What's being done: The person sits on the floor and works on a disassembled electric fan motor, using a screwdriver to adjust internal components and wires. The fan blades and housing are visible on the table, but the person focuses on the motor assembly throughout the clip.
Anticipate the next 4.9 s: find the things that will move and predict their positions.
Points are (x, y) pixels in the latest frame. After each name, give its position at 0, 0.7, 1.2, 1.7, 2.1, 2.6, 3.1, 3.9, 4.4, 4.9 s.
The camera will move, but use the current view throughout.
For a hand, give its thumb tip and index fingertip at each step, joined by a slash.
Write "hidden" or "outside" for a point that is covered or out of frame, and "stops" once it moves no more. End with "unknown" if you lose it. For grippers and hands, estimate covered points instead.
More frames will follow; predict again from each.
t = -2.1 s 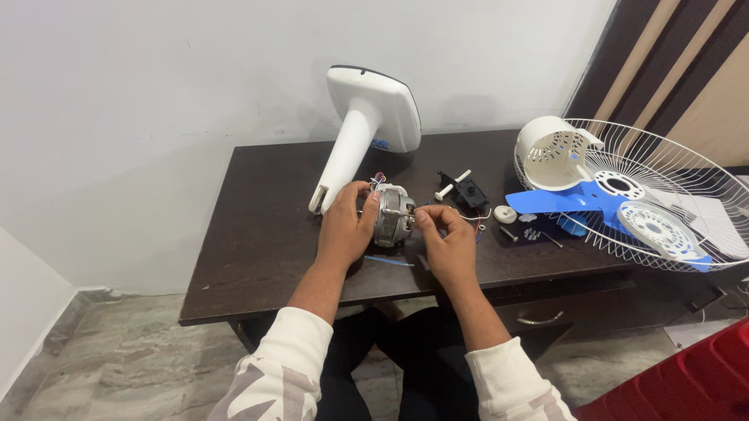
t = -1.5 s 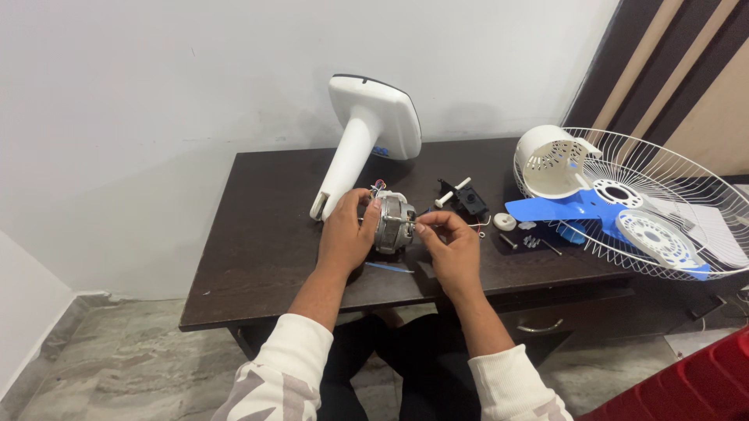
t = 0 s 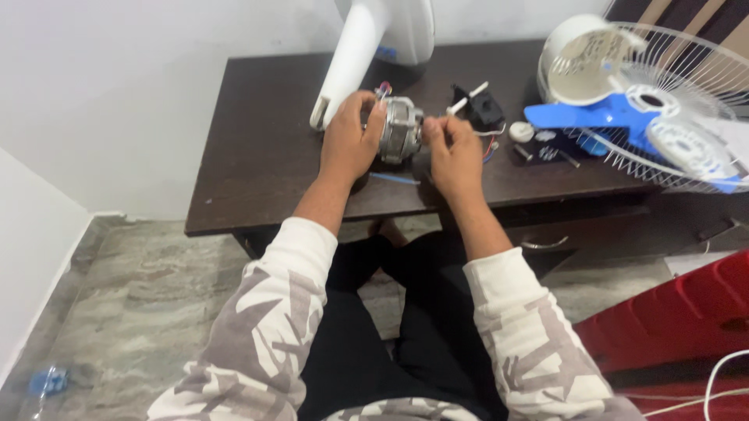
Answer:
long metal bolt: (413, 125) (413, 128) (415, 130) (414, 133) (416, 130) (415, 136) (418, 139) stops
right hand: (428, 122)/(431, 127) (428, 132)/(433, 128) (430, 136)/(435, 132) (427, 137)/(431, 135) (430, 136)/(432, 134) (430, 139)/(432, 136) (434, 138)/(432, 139) (433, 140)/(429, 146) stops

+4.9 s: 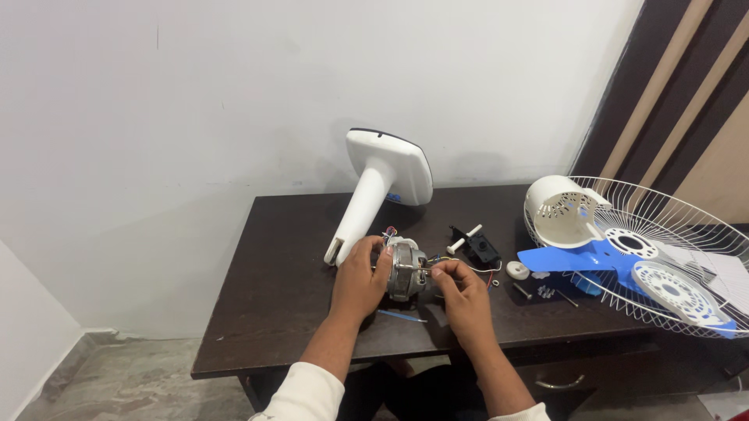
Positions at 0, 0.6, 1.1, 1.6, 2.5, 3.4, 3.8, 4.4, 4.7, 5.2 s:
right hand: (436, 270)/(432, 273) (433, 274)/(432, 270) (431, 275)/(430, 270) (434, 273)/(429, 267) (437, 272)/(436, 263) (433, 267)/(434, 262) (431, 265)/(430, 259) stops

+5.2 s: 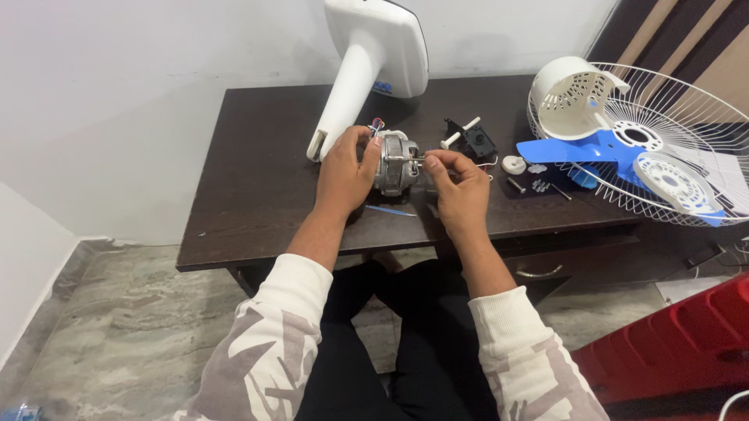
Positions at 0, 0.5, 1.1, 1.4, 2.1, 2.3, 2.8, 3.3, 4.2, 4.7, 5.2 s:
long metal bolt: (415, 159) (416, 160) (420, 154) (464, 167) (567, 196) (573, 206) stops
left hand: (377, 140)/(369, 136) (378, 142)/(370, 136) (378, 140)/(371, 133) (379, 138)/(373, 128) (356, 133)/(340, 119) (414, 179)/(390, 143) outside outside (454, 332)/(424, 342) (378, 376)/(363, 373) unknown
right hand: (429, 159)/(428, 155) (430, 158)/(429, 158) (435, 159)/(437, 150) (481, 159)/(489, 150) (582, 205)/(596, 197) (543, 228)/(548, 228) (405, 293)/(415, 254) (404, 314)/(413, 285) (397, 350)/(383, 320) (425, 361)/(418, 346) (489, 339)/(485, 327)

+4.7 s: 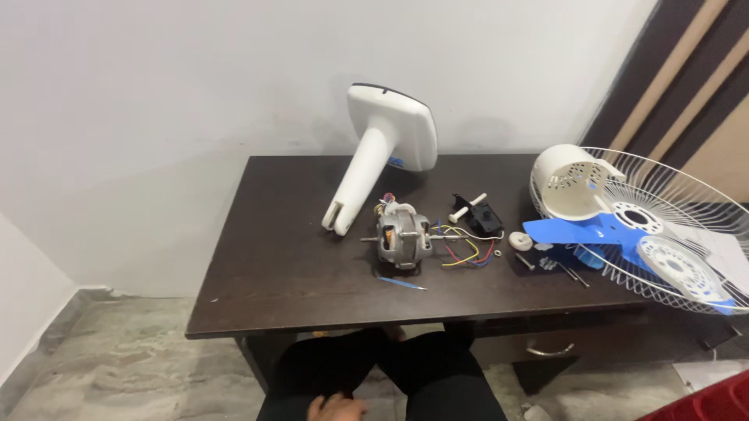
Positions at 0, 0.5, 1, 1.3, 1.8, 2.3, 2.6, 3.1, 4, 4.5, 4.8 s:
silver fan motor: (403, 236) (403, 236) (403, 236) (414, 221) (419, 220) (415, 225) stops
small blue screwdriver: (401, 283) (401, 283) (401, 283) (409, 286) (420, 289) (443, 251) (457, 227) (450, 224) (446, 225) (443, 225) (438, 229)
right hand: (425, 416)/(418, 398) (493, 396)/(489, 383) (446, 312)/(444, 289) (411, 312)/(416, 285) (431, 306)/(431, 297) (472, 283)/(469, 269) (460, 220)/(457, 224) (462, 227)/(451, 221) (460, 232)/(446, 225) (459, 235)/(444, 228) (448, 240)/(438, 245)

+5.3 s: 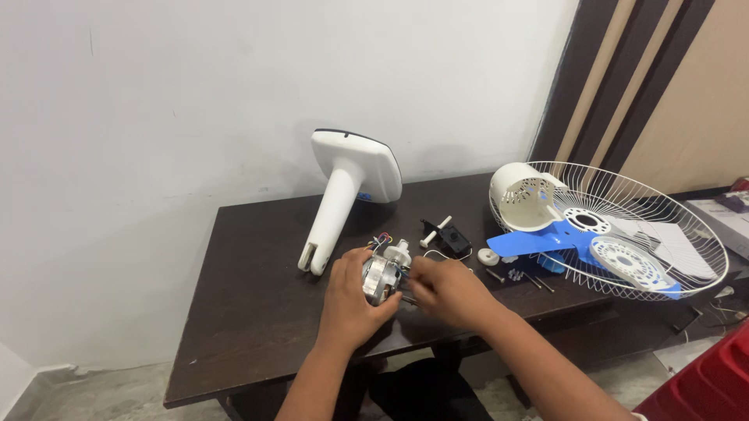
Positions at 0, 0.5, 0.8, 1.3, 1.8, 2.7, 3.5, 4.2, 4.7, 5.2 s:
right hand: (413, 285)/(420, 287) (413, 268)/(408, 282) (414, 269)/(413, 278) (411, 272)/(407, 264) (420, 266)/(412, 278) (426, 263)/(414, 268) (417, 278)/(416, 263) stops

